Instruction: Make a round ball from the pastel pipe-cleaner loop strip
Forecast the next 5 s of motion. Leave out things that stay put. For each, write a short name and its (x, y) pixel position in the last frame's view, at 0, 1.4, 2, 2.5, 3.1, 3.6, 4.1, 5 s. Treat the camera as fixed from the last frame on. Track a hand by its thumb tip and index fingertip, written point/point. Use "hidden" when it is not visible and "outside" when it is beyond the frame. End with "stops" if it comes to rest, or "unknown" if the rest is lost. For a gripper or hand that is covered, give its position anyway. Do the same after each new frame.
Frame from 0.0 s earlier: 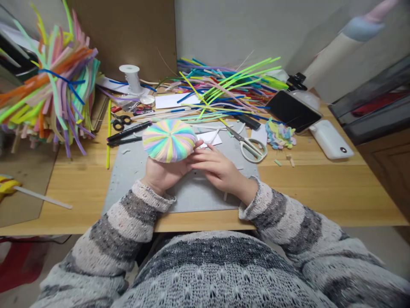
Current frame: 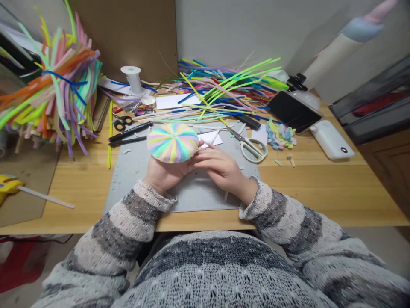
pastel striped pipe-cleaner disc: (173, 142) (190, 148) (195, 160) (197, 165) (198, 164) (199, 165) (205, 154) (205, 157)
left hand: (171, 138)/(192, 135) (192, 166)/(180, 125) (182, 139)/(196, 145) (187, 141)/(199, 148) (188, 140)/(201, 146) unknown
right hand: (205, 167)/(192, 167) (197, 166)/(196, 137) (206, 158)/(201, 148) (201, 167)/(194, 158) (203, 162)/(195, 155) (212, 151)/(203, 147) (213, 151)/(219, 136) (207, 158)/(206, 145)

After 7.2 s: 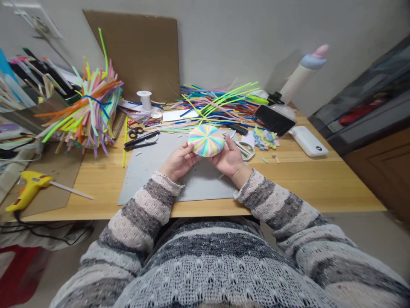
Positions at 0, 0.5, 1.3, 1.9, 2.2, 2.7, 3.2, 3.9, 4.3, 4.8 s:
pastel striped pipe-cleaner disc: (206, 141) (201, 147) (200, 151) (204, 149) (218, 147) (217, 152) (215, 157) (201, 153) stops
left hand: (196, 144)/(197, 141) (190, 140)/(197, 137) (204, 151)/(206, 142) (196, 146)/(203, 149) (212, 162)/(217, 149) (217, 173)/(225, 153) (211, 173)/(226, 159) (198, 151)/(193, 151) (199, 154)/(199, 153) (199, 153)/(200, 153)
right hand: (223, 134)/(212, 132) (215, 141)/(210, 139) (194, 167)/(201, 135) (198, 161)/(197, 141) (228, 131)/(211, 132) (225, 132)/(207, 135) (224, 133)/(208, 137) (209, 144)/(197, 148) (202, 155)/(203, 153) (204, 154)/(203, 152)

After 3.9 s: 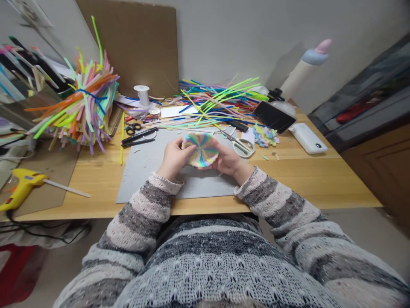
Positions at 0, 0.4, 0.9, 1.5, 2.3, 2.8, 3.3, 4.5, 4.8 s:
pastel striped pipe-cleaner disc: (201, 150) (203, 153) (202, 151) (202, 153) (203, 155) (201, 147) (203, 151) (203, 158) (204, 157)
left hand: (198, 147)/(192, 147) (199, 151)/(198, 149) (199, 150)/(199, 150) (198, 151)/(198, 154) (198, 151)/(200, 152) (198, 145)/(194, 142) (200, 152)/(199, 151) (197, 154)/(199, 155) (200, 154)/(202, 150)
right hand: (210, 141)/(197, 145) (202, 152)/(203, 150) (204, 151)/(203, 149) (204, 154)/(203, 153) (202, 155)/(202, 154) (203, 148)/(202, 141) (200, 154)/(200, 149) (202, 156)/(201, 156) (201, 155)/(201, 155)

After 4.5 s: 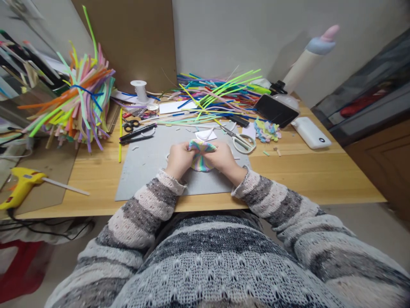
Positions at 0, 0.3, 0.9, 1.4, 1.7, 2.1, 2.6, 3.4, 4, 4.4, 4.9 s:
pastel striped pipe-cleaner disc: (202, 155) (203, 153) (203, 155) (201, 147) (198, 143) (202, 145) (202, 148) (202, 149) (203, 151) stops
left hand: (196, 150)/(198, 152) (198, 150)/(200, 146) (198, 150)/(199, 152) (194, 143)/(190, 142) (195, 142)/(195, 142) (196, 142)/(198, 145) (199, 148)/(199, 150) (197, 147)/(198, 149) (199, 148)/(201, 145) (200, 149)/(202, 145) (202, 150)/(202, 149)
right hand: (200, 152)/(200, 153) (200, 152)/(200, 151) (200, 152)/(202, 154) (202, 146)/(199, 142) (203, 144)/(201, 139) (201, 146)/(202, 142) (201, 147)/(201, 143) (200, 148)/(200, 145) (201, 149)/(200, 148) stops

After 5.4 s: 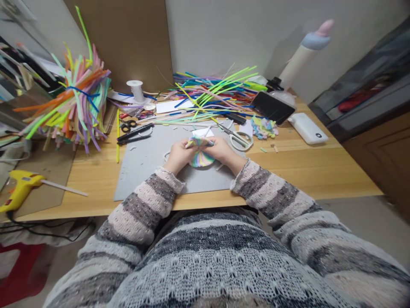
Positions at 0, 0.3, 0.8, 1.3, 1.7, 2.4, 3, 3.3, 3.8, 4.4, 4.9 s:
pastel striped pipe-cleaner disc: (201, 151) (195, 139) (201, 135) (198, 142) (197, 144) (185, 143) (190, 142) (187, 140) (183, 141) stops
left hand: (199, 147)/(198, 147) (191, 138)/(189, 130) (175, 125)/(182, 124) (189, 136)/(189, 127) (195, 139)/(200, 137) (173, 126)/(192, 128) (175, 129)/(195, 128) (175, 129)/(192, 127) (167, 129)/(184, 126) (169, 131)/(186, 130) (168, 131)/(184, 130)
right hand: (198, 148)/(197, 146) (200, 141)/(200, 135) (205, 136)/(203, 132) (208, 128)/(199, 132) (204, 135)/(196, 136) (197, 148)/(186, 144) (187, 158)/(179, 142) (187, 160)/(181, 147) (186, 163)/(179, 146) (185, 164)/(178, 148) (186, 165)/(181, 154)

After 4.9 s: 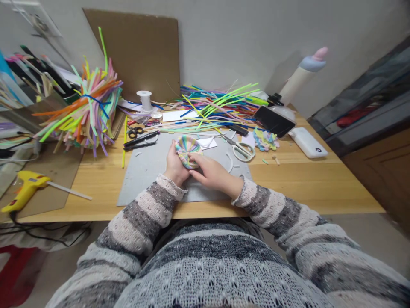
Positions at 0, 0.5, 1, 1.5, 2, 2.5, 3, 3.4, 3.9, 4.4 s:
pastel striped pipe-cleaner disc: (188, 151) (163, 148) (159, 150) (161, 147) (200, 166) (205, 168) (207, 166) (197, 164) stops
white spool: (145, 101) (145, 101) (147, 103) (180, 123) hidden hidden hidden hidden hidden hidden
left hand: (175, 139)/(191, 139) (150, 140)/(165, 134) (148, 144)/(159, 136) (144, 136)/(162, 134) (206, 177)/(210, 155) (210, 175)/(217, 159) (217, 177)/(220, 158) (202, 178)/(192, 138) (208, 185)/(200, 150) (204, 185)/(200, 151)
right hand: (191, 173)/(186, 162) (165, 111)/(157, 101) (144, 101)/(144, 96) (176, 114)/(183, 105) (194, 173)/(199, 158) (195, 176)/(193, 170) (217, 164)/(211, 169) (196, 174)/(189, 140) (193, 180)/(190, 148) (195, 184)/(190, 152)

